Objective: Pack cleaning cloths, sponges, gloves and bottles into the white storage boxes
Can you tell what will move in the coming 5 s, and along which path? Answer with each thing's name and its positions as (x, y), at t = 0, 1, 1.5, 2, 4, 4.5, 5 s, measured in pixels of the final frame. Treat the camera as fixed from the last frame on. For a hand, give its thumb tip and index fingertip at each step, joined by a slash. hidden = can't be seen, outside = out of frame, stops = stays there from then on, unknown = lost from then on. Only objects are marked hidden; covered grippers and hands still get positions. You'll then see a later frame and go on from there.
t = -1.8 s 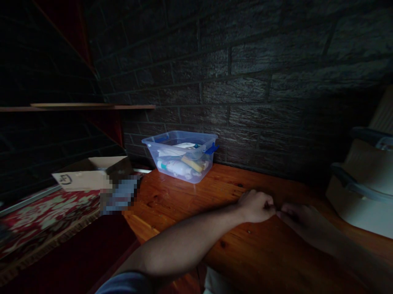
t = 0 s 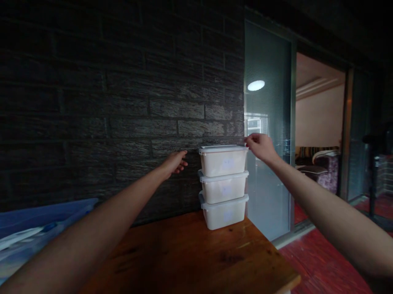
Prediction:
white storage box: (223, 162) (209, 149) (150, 202) (149, 248) (146, 255) (145, 256) (148, 257)
box lid with grey handle: (223, 148) (209, 132) (147, 176) (152, 216) (154, 225) stops
left hand: (187, 153)/(187, 159) (183, 128)/(183, 135) (105, 178)/(100, 185) unknown
right hand: (244, 141)/(244, 145) (231, 123)/(233, 128) (181, 161)/(183, 167) (187, 200)/(181, 200) (188, 216)/(186, 214) stops

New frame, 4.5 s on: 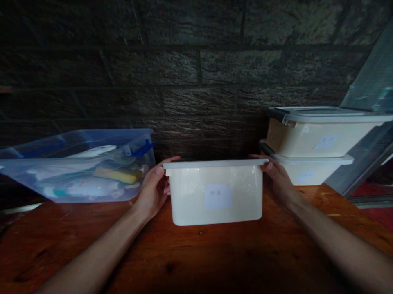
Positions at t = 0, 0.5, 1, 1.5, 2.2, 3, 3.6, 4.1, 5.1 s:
white storage box: (216, 194) (216, 194) (216, 193) (213, 196) (215, 207) (214, 204) (214, 195) stops
box lid with grey handle: (216, 163) (216, 163) (216, 162) (212, 163) (214, 175) (213, 173) (216, 173) (249, 107) (369, 239)
right hand: (262, 162)/(252, 158) (261, 162)/(252, 158) (262, 162)/(253, 157) (273, 158)/(253, 155) (250, 168)/(245, 166) (259, 169)/(249, 177) (249, 159)/(263, 178) (295, 117)/(287, 136) outside

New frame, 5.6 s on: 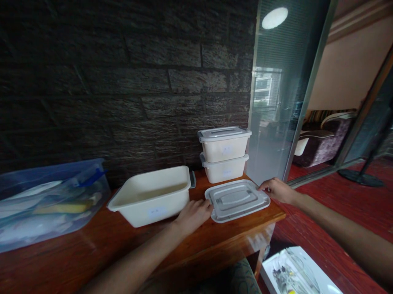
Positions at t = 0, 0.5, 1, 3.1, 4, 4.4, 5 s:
box lid with grey handle: (237, 198) (240, 199) (230, 204) stops
white gloves: (28, 195) (28, 195) (28, 195) (29, 205) (7, 194) (6, 197) hidden
left hand: (204, 211)/(209, 211) (205, 215)/(211, 213) (118, 220)/(132, 213) (38, 194)/(34, 198) (20, 191)/(2, 184) (27, 187)/outside outside

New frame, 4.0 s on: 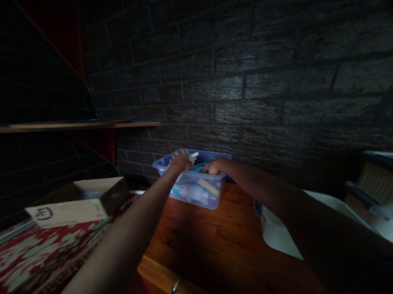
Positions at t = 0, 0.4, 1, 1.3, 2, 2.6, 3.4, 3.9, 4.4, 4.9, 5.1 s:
green cleaning cloth: hidden hidden (202, 151) (229, 127) (310, 170) (308, 191) (359, 174) (354, 186) (349, 182) (350, 178) (349, 175)
left hand: (193, 161)/(186, 154) (195, 160)/(184, 152) (191, 144)/(185, 143) (223, 142)/(218, 138) (311, 154)/(300, 163) (337, 160)/(310, 166) (316, 134)/(304, 139) (300, 141)/(296, 147) (295, 137)/(292, 145) (291, 136)/(287, 149) (291, 133)/(286, 146)

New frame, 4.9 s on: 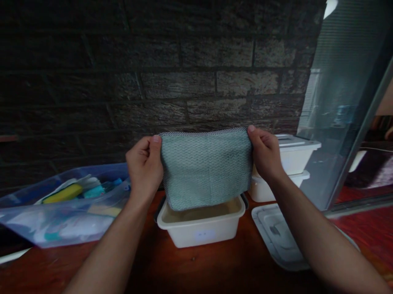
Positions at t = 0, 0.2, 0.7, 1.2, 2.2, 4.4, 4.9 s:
green cleaning cloth: (207, 168) (203, 166) (212, 170) (212, 166) (205, 169) (201, 160) (210, 155)
left hand: (158, 138)/(163, 151) (152, 135)/(159, 149) (162, 131)/(166, 145) (164, 136)/(167, 142) unknown
right hand: (250, 126)/(256, 146) (252, 125)/(256, 146) (257, 123)/(260, 144) (246, 132)/(249, 141) (241, 134)/(239, 139) (236, 140)/(241, 124) (244, 133)/(248, 122)

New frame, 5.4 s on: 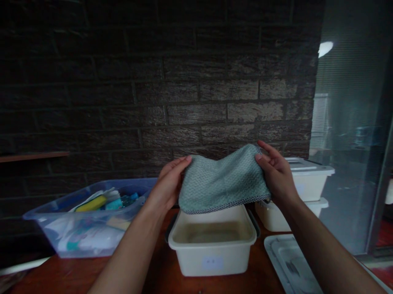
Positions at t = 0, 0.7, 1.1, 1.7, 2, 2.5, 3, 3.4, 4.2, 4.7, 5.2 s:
green cleaning cloth: (222, 182) (200, 214) (216, 188) (222, 188) (221, 183) (215, 195) (227, 216) (234, 201) (227, 200) (223, 194) (226, 195)
left hand: (195, 160)/(194, 161) (170, 163)/(172, 164) (175, 163)/(173, 162) (189, 158)/(189, 151) (184, 154)/(188, 157) (189, 158)/(189, 163) (224, 174)/(230, 170) (222, 188)/(222, 186) (177, 152)/(182, 163) (179, 153)/(182, 166) (181, 155)/(183, 167)
right hand: (256, 155)/(258, 142) (230, 179)/(228, 168) (252, 163)/(252, 151) (255, 157)/(252, 148) (262, 151)/(261, 145) (247, 181)/(242, 190) (224, 191)/(223, 162) (259, 153)/(257, 159) (265, 152)/(264, 162) (265, 151)/(262, 158) (265, 149)/(265, 161)

